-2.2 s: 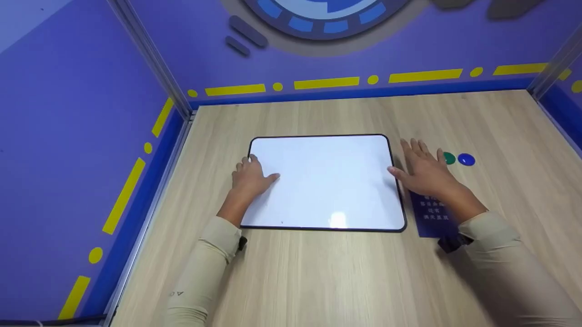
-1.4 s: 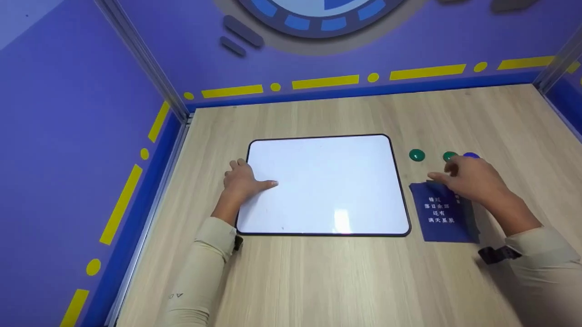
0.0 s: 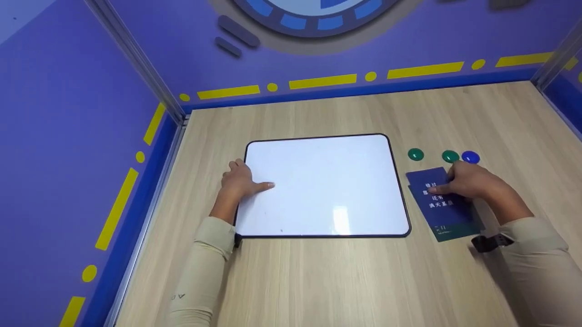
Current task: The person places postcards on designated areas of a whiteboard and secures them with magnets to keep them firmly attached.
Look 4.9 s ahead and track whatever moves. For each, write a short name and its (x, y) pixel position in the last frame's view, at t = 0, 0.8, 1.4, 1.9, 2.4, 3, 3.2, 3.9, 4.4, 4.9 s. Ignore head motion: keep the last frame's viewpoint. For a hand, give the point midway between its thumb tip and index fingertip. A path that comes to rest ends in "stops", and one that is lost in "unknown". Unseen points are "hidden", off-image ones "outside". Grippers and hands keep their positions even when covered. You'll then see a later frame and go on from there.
blue postcard with white text: (439, 197) (439, 195) (438, 194) (436, 191) (427, 181) (394, 185) (380, 184) (367, 178) stops
right hand: (439, 194) (440, 190) (444, 186) (445, 178) (434, 167) (398, 172) (388, 174) (379, 174) stops

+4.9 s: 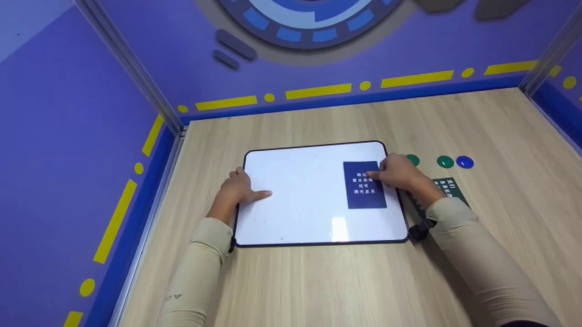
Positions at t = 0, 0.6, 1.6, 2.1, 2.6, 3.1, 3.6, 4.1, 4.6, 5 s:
right hand: (377, 181) (377, 181) (376, 180) (377, 180) (384, 176) (426, 172) (464, 165) stops

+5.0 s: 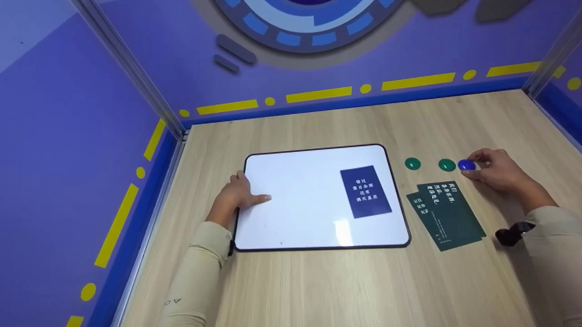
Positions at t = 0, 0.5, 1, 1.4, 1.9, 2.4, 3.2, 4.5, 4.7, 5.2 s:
round blue magnet: (467, 165) (467, 165) (466, 165) (466, 166) (468, 166) (467, 165) (469, 166) (394, 171) (379, 176) (362, 174)
right hand: (469, 169) (468, 169) (469, 169) (470, 169) (470, 169) (470, 169) (472, 169) (397, 174) (381, 178) (365, 177)

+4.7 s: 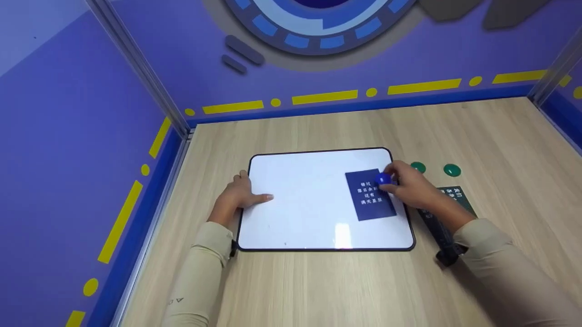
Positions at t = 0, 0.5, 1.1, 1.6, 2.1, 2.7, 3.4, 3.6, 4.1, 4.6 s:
round blue magnet: (384, 179) (367, 177) stops
right hand: (385, 182) (370, 180) (369, 178) (366, 177) (368, 178) (369, 178) (368, 177) (370, 177) (410, 171) (444, 180)

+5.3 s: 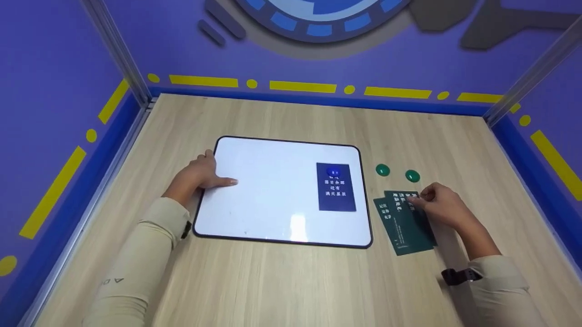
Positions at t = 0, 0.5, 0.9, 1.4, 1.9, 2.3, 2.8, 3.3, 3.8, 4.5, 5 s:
dark green postcard with bold white text: (410, 219) (410, 219) (411, 219) (413, 219) (412, 219) (413, 219) (415, 218) (414, 211) (404, 206) (353, 197) (312, 191)
right hand: (417, 200) (415, 206) (415, 206) (413, 202) (415, 204) (417, 202) (422, 200) (423, 190) (414, 185) (363, 175) (318, 171)

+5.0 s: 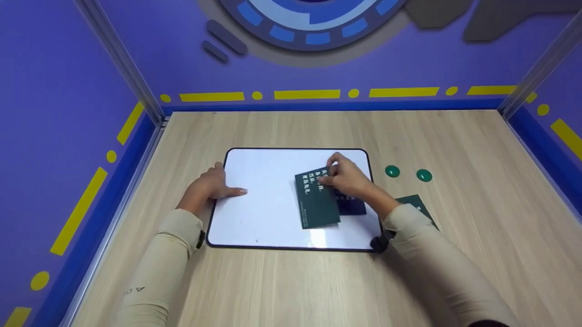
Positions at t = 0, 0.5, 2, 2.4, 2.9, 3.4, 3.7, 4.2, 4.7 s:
dark green postcard with bold white text: (317, 197) (306, 195) stops
right hand: (326, 177) (313, 177) (314, 176) (314, 176) (314, 178) (322, 172) (352, 165) (404, 164) (420, 176)

